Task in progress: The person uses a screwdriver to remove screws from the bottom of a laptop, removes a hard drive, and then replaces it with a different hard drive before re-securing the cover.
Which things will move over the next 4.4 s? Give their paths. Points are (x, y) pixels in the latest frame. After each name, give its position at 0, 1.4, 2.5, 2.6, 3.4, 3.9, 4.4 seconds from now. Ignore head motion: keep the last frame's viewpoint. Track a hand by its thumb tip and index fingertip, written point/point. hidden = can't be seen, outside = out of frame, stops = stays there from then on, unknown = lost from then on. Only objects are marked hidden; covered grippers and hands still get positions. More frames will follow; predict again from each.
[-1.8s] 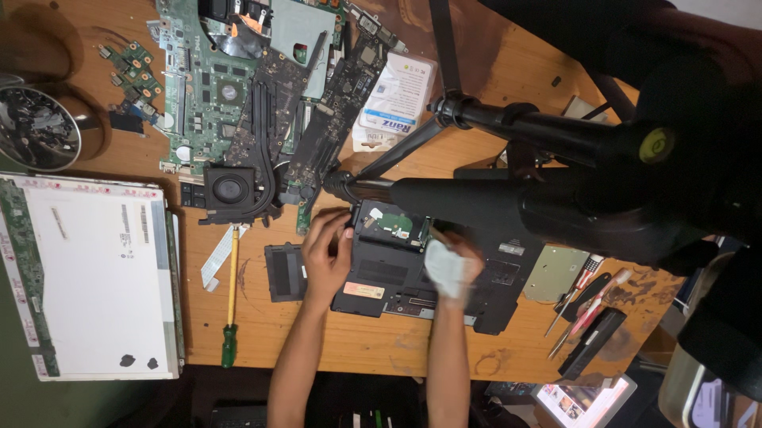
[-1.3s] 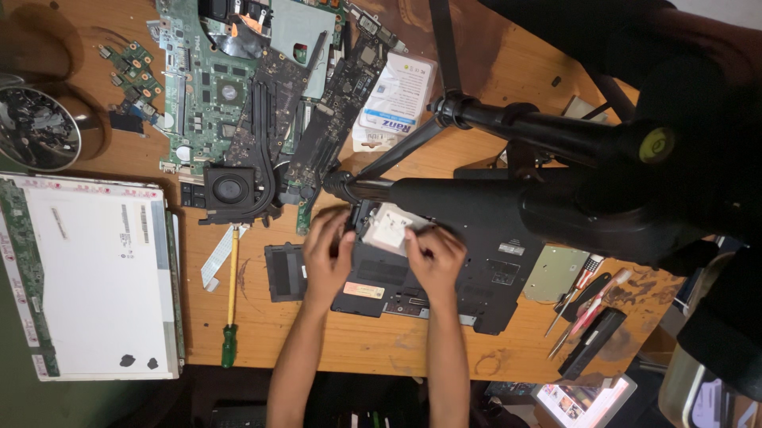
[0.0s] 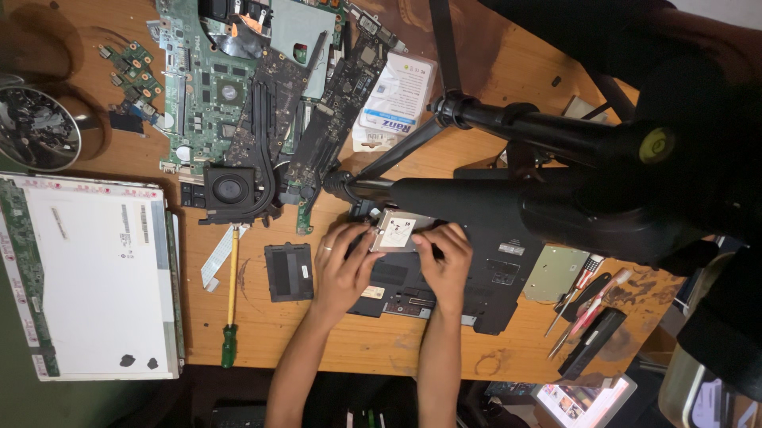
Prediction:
left hand: (380, 253)/(371, 232) (371, 245)/(361, 228) (368, 240)/(363, 230) (366, 240)/(361, 230) (375, 228)/(353, 205) (383, 223)/(349, 202) (388, 228)/(350, 204)
right hand: (414, 235)/(420, 236) (432, 230)/(431, 223) (397, 229)/(422, 240) (399, 232)/(423, 242) (400, 230)/(422, 236) (393, 227)/(421, 238) (402, 223)/(417, 232)

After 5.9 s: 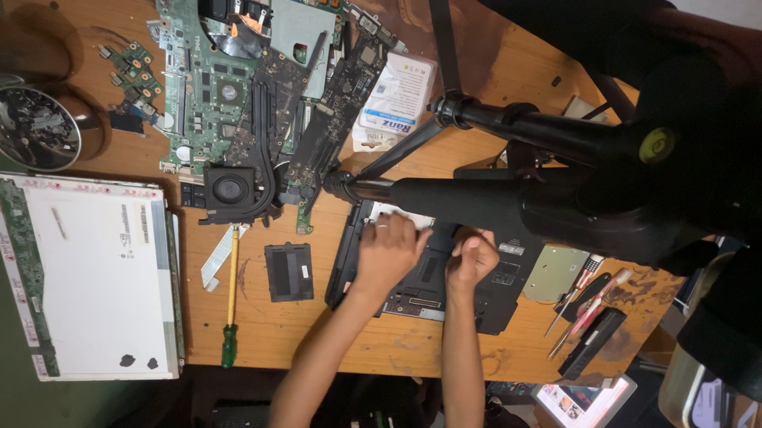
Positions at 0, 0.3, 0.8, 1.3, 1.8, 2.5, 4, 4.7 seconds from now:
silver hard drive with white label: (398, 214) (395, 217) (394, 217) (395, 218) (393, 229) stops
black plastic drive bay cover: (288, 272) (288, 272) (288, 272) (288, 272) (288, 272) (289, 268) (461, 339) (402, 234)
left hand: (428, 229)/(403, 228) (412, 231)/(408, 233) (423, 236)/(414, 238) (416, 242)/(412, 240) (436, 244)/(419, 245) (316, 286)/(290, 274) (449, 350)/(452, 337) (349, 240)/(342, 230)
right hand: (472, 241)/(457, 252) (456, 234)/(448, 247) (453, 239)/(444, 249) (424, 238)/(430, 242) (498, 276)/(513, 267) (537, 278)/(544, 272) (482, 346)/(504, 330) (429, 246)/(436, 230)

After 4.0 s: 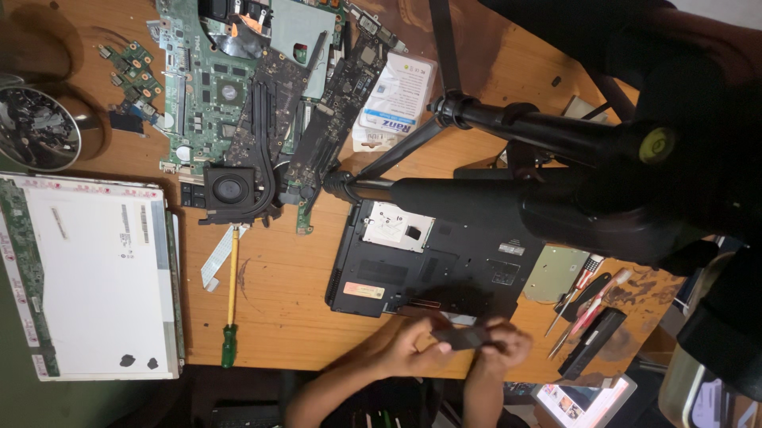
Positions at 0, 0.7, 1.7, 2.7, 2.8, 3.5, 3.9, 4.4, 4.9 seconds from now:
black plastic drive bay cover: (462, 338) (402, 233) (398, 230) (395, 226) (395, 226) (389, 225) stops
left hand: (450, 349)/(452, 336) (348, 240)/(341, 229) (355, 241)/(361, 227) (358, 237)/(354, 215) (358, 238)/(355, 215) (358, 237)/(356, 216) (358, 237)/(361, 216) (369, 239)/(369, 218) (377, 243)/(372, 216)
right hand: (483, 345)/(504, 329) (429, 245)/(436, 229) (421, 227)/(441, 249) (411, 228)/(426, 220) (402, 238)/(428, 221) (383, 243)/(406, 210) (384, 241)/(406, 215) (379, 258)/(409, 211) (381, 252)/(390, 216)

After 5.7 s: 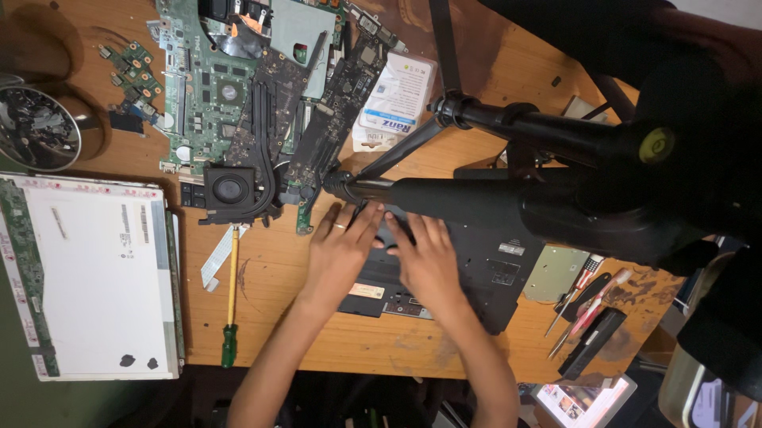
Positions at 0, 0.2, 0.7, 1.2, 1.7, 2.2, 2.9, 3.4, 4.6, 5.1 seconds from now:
left hand: (381, 243)/(378, 207) (377, 247)/(377, 210) (369, 247)/(376, 211) (371, 246)/(380, 208) (373, 245)/(384, 199) (368, 239)/(379, 203) (374, 244)/(370, 225) (372, 241)/(369, 228) (362, 237)/(353, 217) (362, 236)/(358, 217)
right hand: (391, 249)/(389, 215) (398, 252)/(390, 219) (412, 257)/(398, 219) (403, 253)/(402, 213) (398, 250)/(404, 221) (403, 256)/(428, 220) (381, 251)/(385, 204) (372, 205)/(377, 181) (394, 258)/(410, 220) (396, 259)/(403, 222)

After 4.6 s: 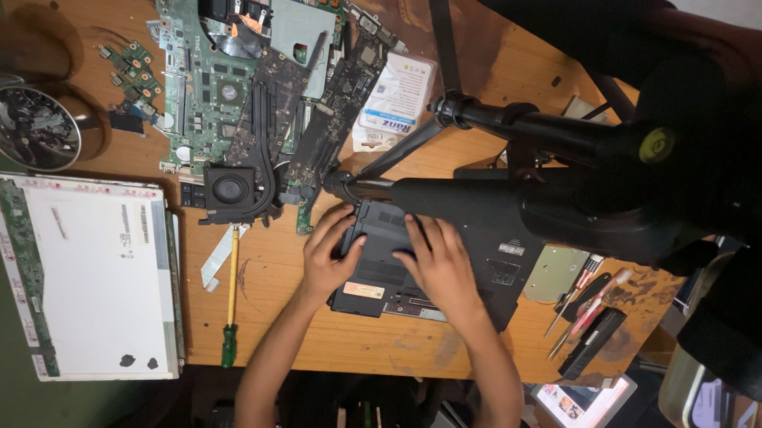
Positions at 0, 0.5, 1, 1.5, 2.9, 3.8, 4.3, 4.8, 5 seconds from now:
red and white precision screwdriver with black grip: (576, 289) (576, 289) (576, 289) (576, 289) (576, 289) (606, 372) (481, 304) (489, 287) (483, 290)
right hand: (394, 257)/(410, 220) (396, 259)/(403, 222) (396, 256)/(398, 226) (386, 251)/(393, 228) (578, 322)/(582, 327) (584, 357)/(599, 342) (444, 279)/(445, 277) (447, 263)/(448, 261) (441, 267)/(445, 261)

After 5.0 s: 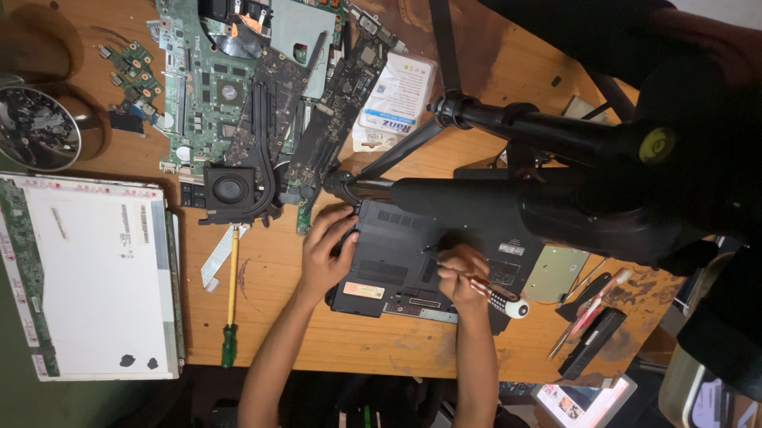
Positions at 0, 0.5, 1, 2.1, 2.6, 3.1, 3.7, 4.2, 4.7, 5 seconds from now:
red and white precision screwdriver with black grip: (482, 289) (486, 296) (457, 297) (459, 315) (471, 313) (470, 313) (473, 321) (480, 319) (477, 325) (501, 300)
left hand: (356, 232)/(355, 218) (372, 247)/(371, 240) (417, 267)/(430, 261) (433, 274)/(437, 275) (436, 267)/(440, 274) (442, 270)/(444, 273) (431, 273)/(444, 277) (368, 236)/(375, 229) (404, 238)/(408, 217) (408, 240)/(409, 214)
right hand: (441, 267)/(444, 260) (442, 272)/(443, 265) (429, 288)/(443, 267) (426, 298)/(444, 284) (437, 303)/(456, 282) (445, 309)/(459, 290) (460, 317)/(460, 302) (465, 308)/(469, 296) (469, 328)/(457, 306) (493, 303)/(485, 286)

